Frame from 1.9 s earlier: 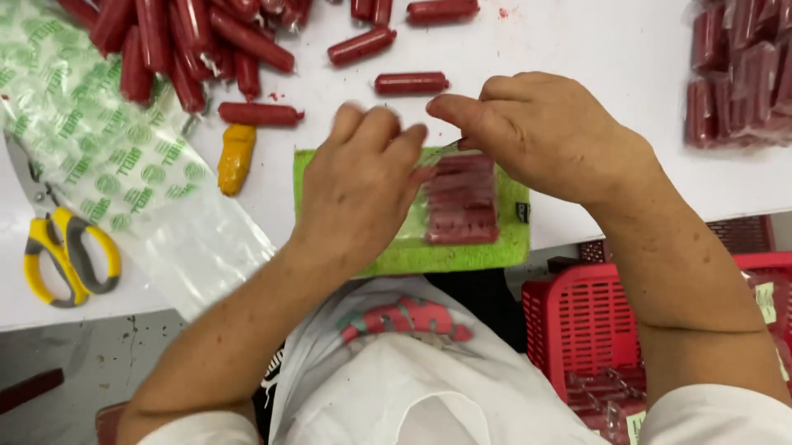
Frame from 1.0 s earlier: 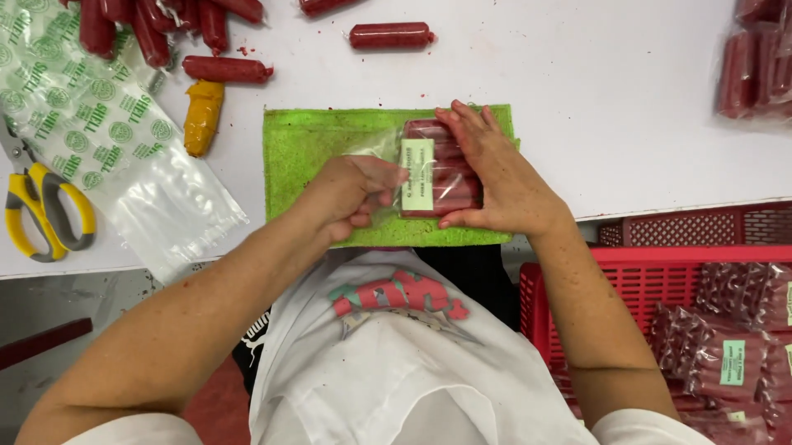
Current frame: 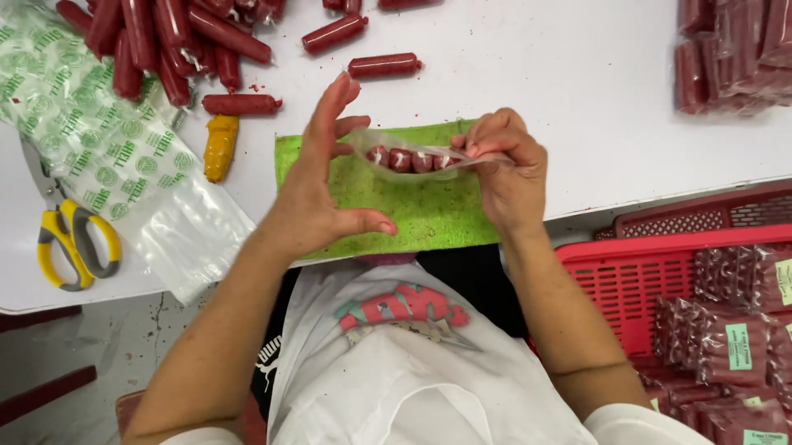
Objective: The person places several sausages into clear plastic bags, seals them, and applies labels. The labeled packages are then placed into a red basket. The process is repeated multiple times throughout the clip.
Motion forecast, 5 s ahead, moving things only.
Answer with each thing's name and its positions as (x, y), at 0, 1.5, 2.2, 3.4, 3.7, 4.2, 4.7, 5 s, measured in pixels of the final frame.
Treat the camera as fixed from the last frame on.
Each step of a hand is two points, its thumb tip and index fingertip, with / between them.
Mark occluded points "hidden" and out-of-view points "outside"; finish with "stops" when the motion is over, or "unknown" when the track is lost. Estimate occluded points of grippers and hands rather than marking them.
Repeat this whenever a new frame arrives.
clear bag of sausages: (418, 156) (405, 166) (409, 184) (412, 183) (407, 173) (431, 175) (442, 183) (439, 204)
pale green paper label: hidden (426, 198) (411, 207) (416, 204) (419, 201) (436, 204) (442, 196) hidden
left hand: (396, 235)/(344, 84) (398, 228)/(346, 117) (399, 190)/(386, 176) (395, 181)/(388, 175) (338, 142)/(329, 132) (406, 204)/(380, 142) (400, 171)/(402, 168) (391, 197)/(386, 171)
right hand: (471, 151)/(474, 151) (474, 141)/(478, 141) (461, 147)/(460, 150) (454, 151)/(455, 158) (466, 148)/(464, 150) (487, 169)/(490, 175) (490, 181)/(486, 166) (480, 197)/(490, 177)

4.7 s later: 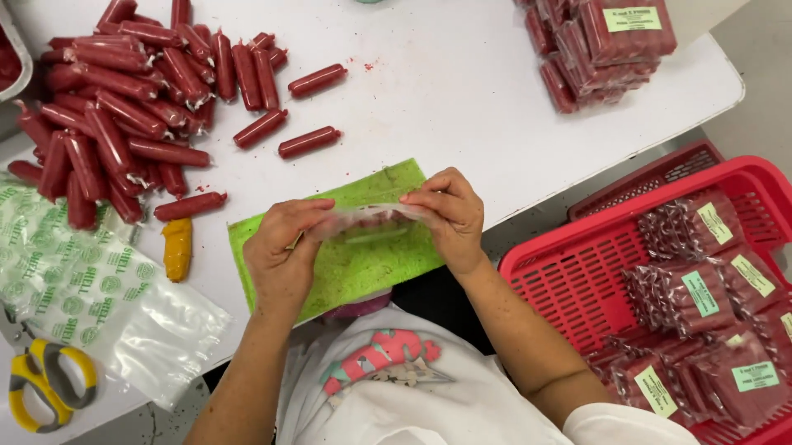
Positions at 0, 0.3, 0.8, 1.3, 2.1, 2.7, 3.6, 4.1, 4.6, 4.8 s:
clear bag of sausages: (369, 222) (376, 241) (385, 210) (375, 222) outside hidden hidden hidden hidden hidden
clear plastic bag: hidden hidden hidden hidden hidden hidden (337, 247) (401, 196) (403, 182) (399, 172)
bunch of red sausages: (295, 121) (295, 121) (295, 121) (295, 121) (295, 121) (295, 121) (295, 121) (286, 133) (317, 144) (317, 67)
left hand: (333, 223)/(334, 220) (335, 247)/(325, 226) (374, 244)/(390, 220) (358, 245)/(354, 212) (322, 307)/(310, 285) (276, 285)/(282, 266) (218, 345)/(245, 228) (261, 141)/(272, 104) (326, 150)/(330, 126) (328, 86)/(338, 55)
right hand: (410, 210)/(405, 199) (411, 226)/(415, 207) (408, 200)/(422, 134) (385, 242)/(412, 150) outside (332, 174)/(324, 160) (336, 247)/(364, 156) (408, 183)/(451, 129) (403, 230)/(403, 227) (408, 227)/(407, 220)

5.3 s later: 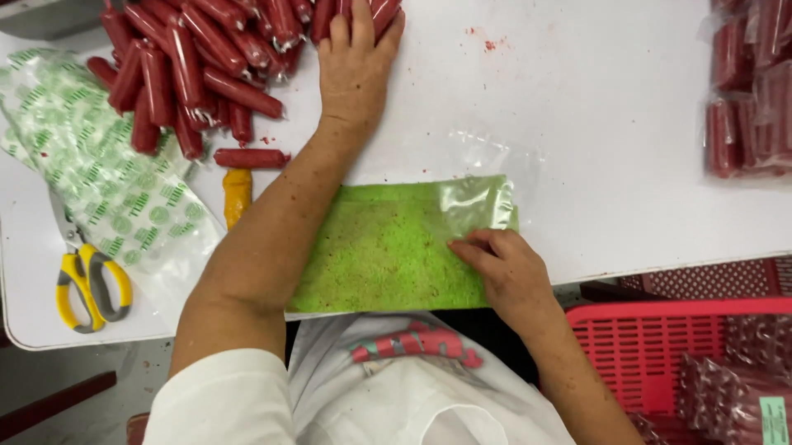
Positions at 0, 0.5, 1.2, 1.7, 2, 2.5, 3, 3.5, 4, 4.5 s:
clear plastic bag: (489, 188) (476, 194) (462, 200) (469, 196) (468, 215) (430, 212) (411, 212) (393, 215) (396, 217) (409, 208)
bunch of red sausages: (361, 15) (343, 153) (351, 228) (416, 267) (410, 248) (437, 227) (431, 210) (414, 205) (418, 203) (414, 197)
single red sausage: hidden hidden hidden hidden hidden hidden hidden hidden (292, 273) (430, 218)
left hand: (376, 46)/(395, 15) (338, 185)/(355, 139) (343, 262)/(360, 198) (427, 299)/(419, 248) (430, 271)/(417, 230) (419, 258)/(428, 204) (410, 260)/(415, 231) (306, 208)/(338, 210) (296, 271)/(308, 242) (391, 254)/(398, 218)
right hand: (484, 260)/(457, 247) (471, 257)/(439, 247) (441, 267)/(418, 247) (457, 290)/(417, 233) (434, 286)/(403, 232) (402, 302)/(366, 244) (467, 207)/(464, 188) (444, 215)/(441, 180) (444, 220)/(448, 179) (441, 214)/(458, 144)

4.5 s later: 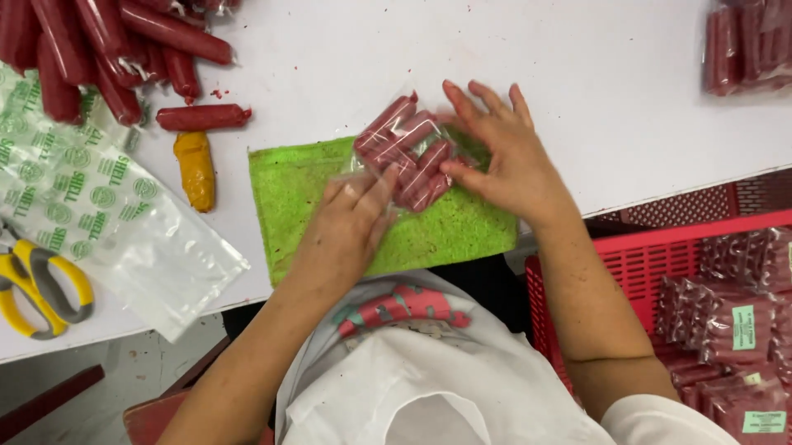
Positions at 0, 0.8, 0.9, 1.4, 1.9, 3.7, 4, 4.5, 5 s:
clear plastic bag: (398, 161) (415, 140) (411, 139) (424, 117) (383, 153) (396, 177) (396, 177) (404, 187) (415, 177)
bunch of red sausages: (402, 148) (421, 124) (411, 128) (429, 103) (386, 126) (426, 167) (426, 167) (436, 177) (441, 170)
single red sausage: (423, 171) (437, 138) (440, 133) (457, 108) (408, 125) (433, 190) (433, 190) (441, 199) (447, 191)
pale green paper label: hidden hidden hidden hidden hidden hidden (399, 228) (294, 217) (400, 195)
left hand: (383, 214)/(388, 173) (372, 194)/(380, 199) (399, 168)/(400, 173) (384, 157)/(364, 134) (358, 244)/(351, 245) (308, 249)/(296, 227) (397, 255)/(402, 252) (296, 227)/(290, 227) (385, 193)/(381, 198)
right hand: (436, 164)/(450, 80) (456, 90)/(408, 48) (428, 108)/(381, 83) (424, 176)/(394, 122) (366, 174)/(355, 156) unknown

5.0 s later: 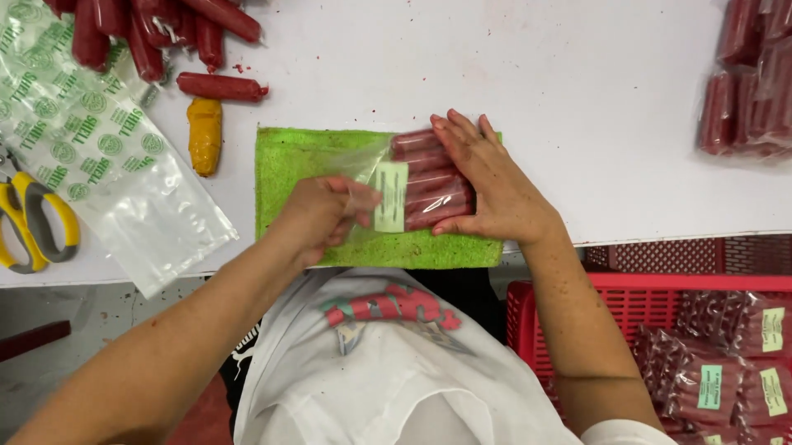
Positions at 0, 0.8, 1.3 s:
clear plastic bag: (408, 183) (400, 185) (404, 215)
bunch of red sausages: (433, 179) (432, 188) (410, 201)
pale green paper label: (391, 197) (430, 178) hidden
left hand: (377, 192)/(373, 197) (371, 240)/(361, 211) (380, 260)/(362, 161)
right hand: (434, 237)/(434, 127) (383, 132)/(368, 118) (482, 221)/(464, 211)

